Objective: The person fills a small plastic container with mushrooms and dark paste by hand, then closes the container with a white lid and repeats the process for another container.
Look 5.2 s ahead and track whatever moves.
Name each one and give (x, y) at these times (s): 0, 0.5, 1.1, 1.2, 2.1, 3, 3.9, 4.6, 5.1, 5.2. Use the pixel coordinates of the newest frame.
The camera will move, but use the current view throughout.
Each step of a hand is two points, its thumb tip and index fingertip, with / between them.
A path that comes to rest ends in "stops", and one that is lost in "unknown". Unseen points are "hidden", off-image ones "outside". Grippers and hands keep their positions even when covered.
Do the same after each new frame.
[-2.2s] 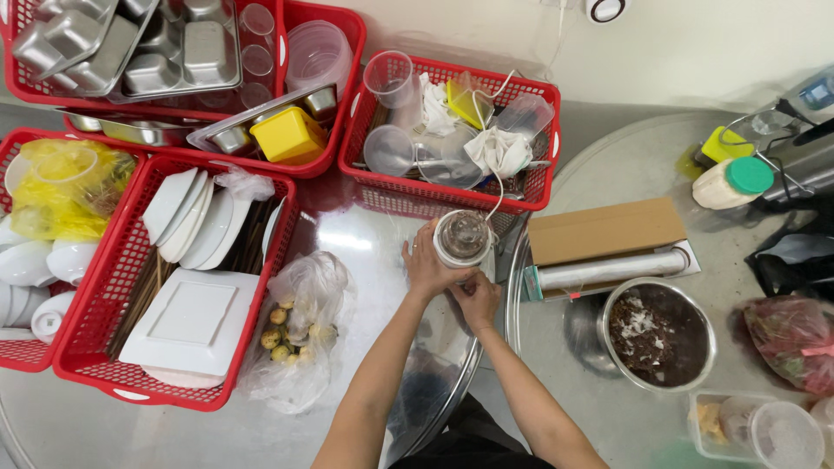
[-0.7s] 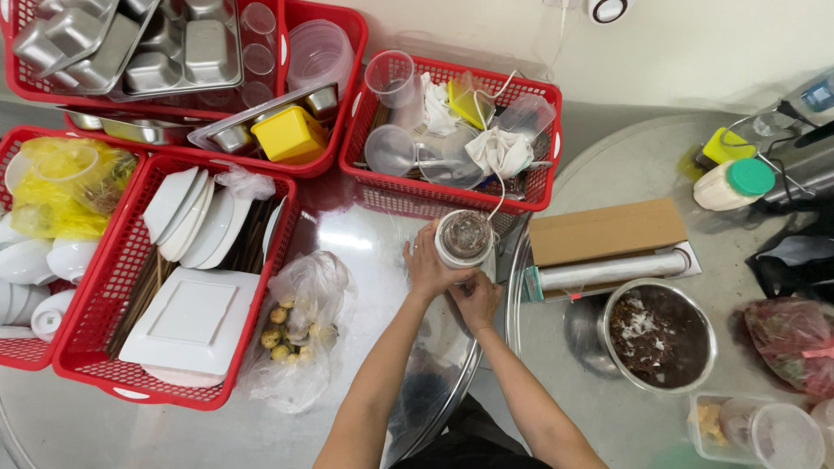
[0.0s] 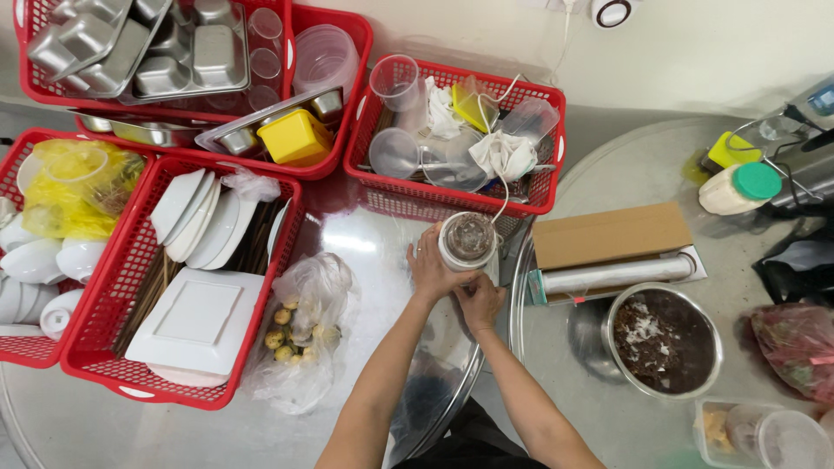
clear plastic grinder cup: (470, 237) (470, 237) (460, 237) (460, 238) (579, 363) (695, 355) (689, 325) (652, 355) (679, 384) (678, 385)
white grinder lid with blades: hidden hidden hidden hidden (575, 339) (681, 336) (672, 296) (678, 278) (693, 307) (691, 323)
left hand: (481, 276)/(439, 226) (481, 279)/(438, 225) (476, 274)/(440, 226) (475, 277)/(440, 226) (588, 348)/(612, 322) (682, 364)/(733, 283) (693, 302)/(664, 269) (688, 249)/(681, 276) (709, 294)/(715, 298) (700, 323)/(709, 310)
right hand: (451, 286)/(468, 283) (492, 262)/(507, 251) (442, 247)/(465, 218) (444, 251)/(461, 219) (576, 376)/(578, 329) (652, 360)/(703, 335) (653, 328)/(709, 314) (625, 371)/(668, 349) (650, 400)/(703, 382) (653, 404)/(703, 384)

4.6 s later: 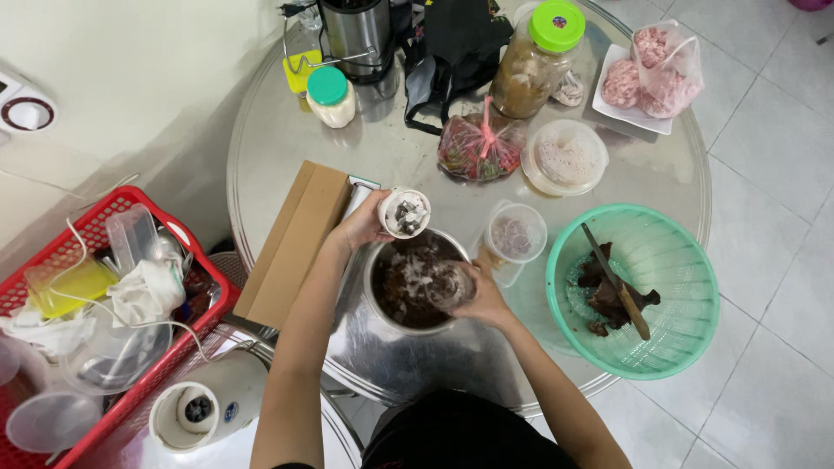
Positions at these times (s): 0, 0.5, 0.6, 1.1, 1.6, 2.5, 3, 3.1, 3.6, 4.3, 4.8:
clear plastic grinder cup: (450, 285) (476, 298) (475, 300) (479, 306) (532, 327) (525, 316) stops
white grinder lid with blades: (405, 212) (426, 243) (435, 258) (422, 271) (414, 277) (435, 286) (433, 284) (435, 285) (426, 281) (436, 285) (442, 278)
left hand: (386, 191)/(406, 206) (420, 230)/(431, 215) (437, 259)/(436, 229) (426, 260)/(416, 246) (394, 256)/(428, 272) (412, 266)/(434, 255) (411, 266)/(431, 254) (414, 268)/(431, 255) (427, 278)/(424, 251) (444, 293)/(438, 260) (454, 294)/(444, 255)
right hand: (450, 315)/(453, 263) (477, 322)/(485, 273) (481, 323)/(486, 274) (484, 330)/(488, 282) (509, 346)/(539, 315) (472, 310)/(462, 291) (449, 303)/(455, 280) (446, 303)/(455, 282) (456, 300)/(461, 278) (453, 302)/(460, 282) (450, 304)/(457, 292)

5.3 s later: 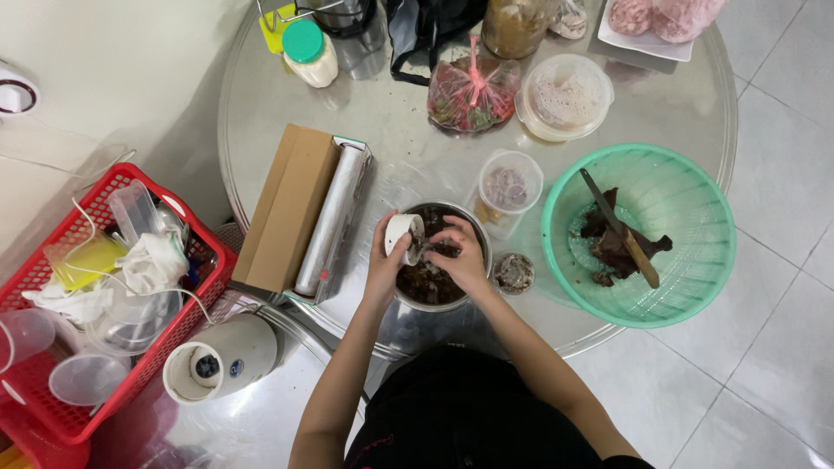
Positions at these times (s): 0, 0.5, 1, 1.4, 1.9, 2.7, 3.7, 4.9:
clear plastic grinder cup: (513, 271) (513, 271) (513, 271) (513, 271) (513, 271) (513, 271) (513, 271) (401, 257)
white grinder lid with blades: (405, 238) (411, 238) (422, 231) (410, 232) (418, 236) (389, 212) (403, 197) (403, 197)
left hand: (409, 235)/(399, 213) (418, 241)/(403, 213) (434, 244)/(419, 208) (411, 231)/(405, 207) (430, 241)/(418, 212) (373, 201)/(396, 202) (373, 222)/(365, 210) (385, 246)/(380, 220)
right hand: (430, 257)/(436, 244) (424, 259)/(428, 248) (429, 252)/(432, 248) (444, 257)/(442, 251) (429, 252)/(430, 238) (451, 284)/(445, 277) (492, 318)/(531, 281) (434, 245)/(413, 239)

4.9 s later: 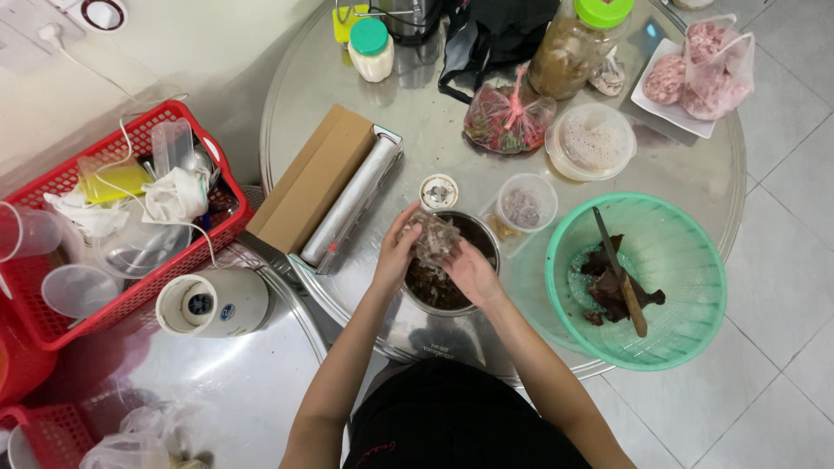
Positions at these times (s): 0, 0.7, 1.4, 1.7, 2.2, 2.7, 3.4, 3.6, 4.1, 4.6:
clear plastic grinder cup: (433, 238) (431, 241) (438, 241) (444, 236) (418, 227) (446, 247) (441, 234) (427, 228) (438, 233) (448, 244)
left hand: (419, 227)/(419, 204) (426, 243)/(425, 213) (420, 251)/(425, 208) (432, 231)/(429, 213) (411, 222)/(406, 199) (430, 252)/(439, 221) (434, 232)/(430, 211) (417, 225)/(414, 204) (422, 237)/(419, 200) (439, 235)/(435, 213)
right hand: (461, 239)/(442, 231) (452, 244)/(440, 236) (465, 232)/(442, 231) (448, 249)/(440, 227) (458, 269)/(449, 251) (472, 245)/(448, 234) (451, 260)/(446, 236) (461, 268)/(452, 252) (461, 268)/(456, 254) (448, 257)/(439, 230)

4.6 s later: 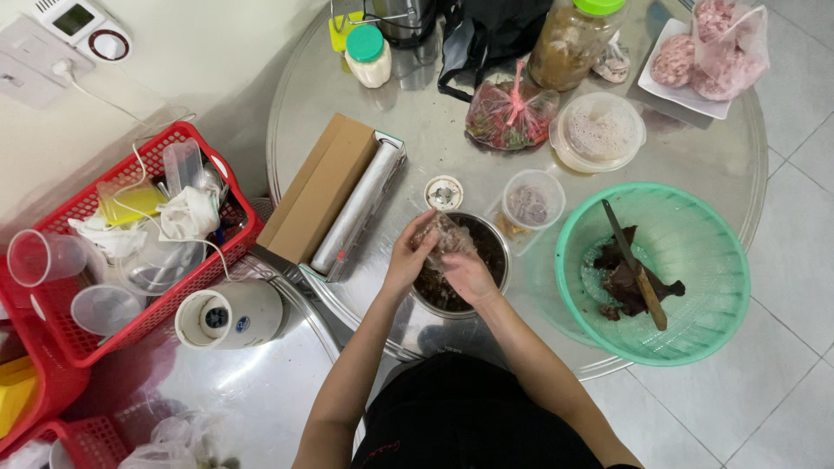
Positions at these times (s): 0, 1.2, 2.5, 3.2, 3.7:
clear plastic grinder cup: (446, 242) (447, 241) (420, 231) (446, 244) (442, 244)
left hand: (436, 234)/(432, 211) (446, 255)/(443, 206) (403, 222)/(404, 194) (454, 270)/(421, 197) (450, 260)/(438, 205)
right hand: (447, 254)/(438, 228) (470, 243)/(450, 228) (462, 276)/(452, 260) (481, 243)/(450, 231) (463, 267)/(442, 230)

